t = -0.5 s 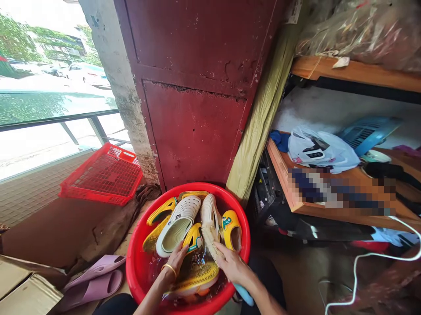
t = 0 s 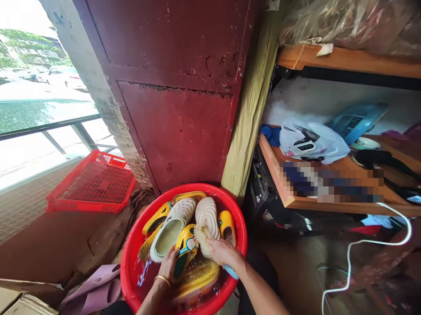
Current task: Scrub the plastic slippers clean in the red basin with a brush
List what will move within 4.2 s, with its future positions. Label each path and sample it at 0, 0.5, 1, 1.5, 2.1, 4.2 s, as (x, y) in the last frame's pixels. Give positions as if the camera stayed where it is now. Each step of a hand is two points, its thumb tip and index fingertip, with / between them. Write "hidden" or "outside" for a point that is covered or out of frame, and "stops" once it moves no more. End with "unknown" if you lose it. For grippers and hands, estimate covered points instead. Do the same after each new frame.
scrub brush with blue handle: (213, 250) (218, 249) (213, 244) (209, 242) (199, 241) hidden
yellow and teal cartoon slipper: (188, 248) (191, 248) (193, 241) stops
yellow slipper with white trim: (195, 280) (195, 280) (207, 273) (187, 259) (191, 252) (186, 233)
right hand: (212, 251)/(205, 239) (216, 251)/(208, 239) (212, 249)/(205, 235) (206, 243)/(200, 230) (203, 250)/(195, 237) unknown

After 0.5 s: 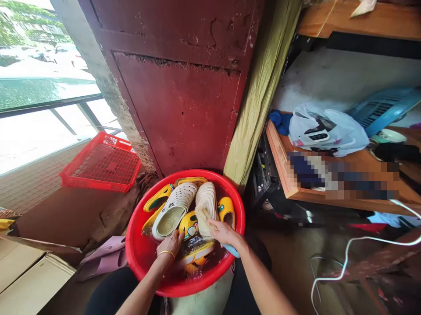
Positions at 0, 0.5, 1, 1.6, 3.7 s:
scrub brush with blue handle: (214, 231) (210, 226) (207, 223) (197, 222) hidden
yellow slipper with white trim: (196, 254) (199, 253) (178, 238) (183, 234) (173, 216)
left hand: (182, 232)/(179, 237) (194, 270)/(200, 249) (185, 228)/(182, 221) (185, 238)/(185, 227) (179, 206)/(173, 201)
right hand: (212, 233)/(206, 221) (209, 230)/(204, 217) (203, 224)/(199, 212) (200, 230)/(194, 218) unknown

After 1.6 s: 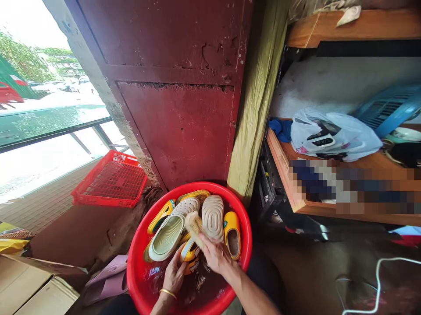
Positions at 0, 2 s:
yellow slipper with white trim: (188, 252) (177, 233)
left hand: (189, 257)/(189, 245) (181, 223)/(175, 217)

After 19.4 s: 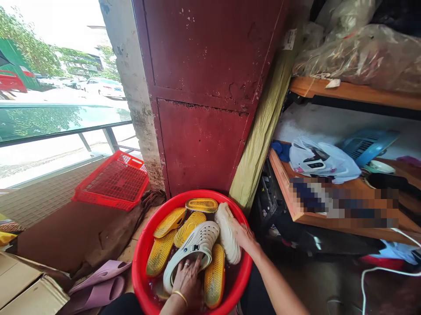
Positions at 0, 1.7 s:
yellow and teal cartoon slipper: (170, 222) (187, 231)
left hand: (195, 279)/(202, 257) (183, 231)/(184, 228)

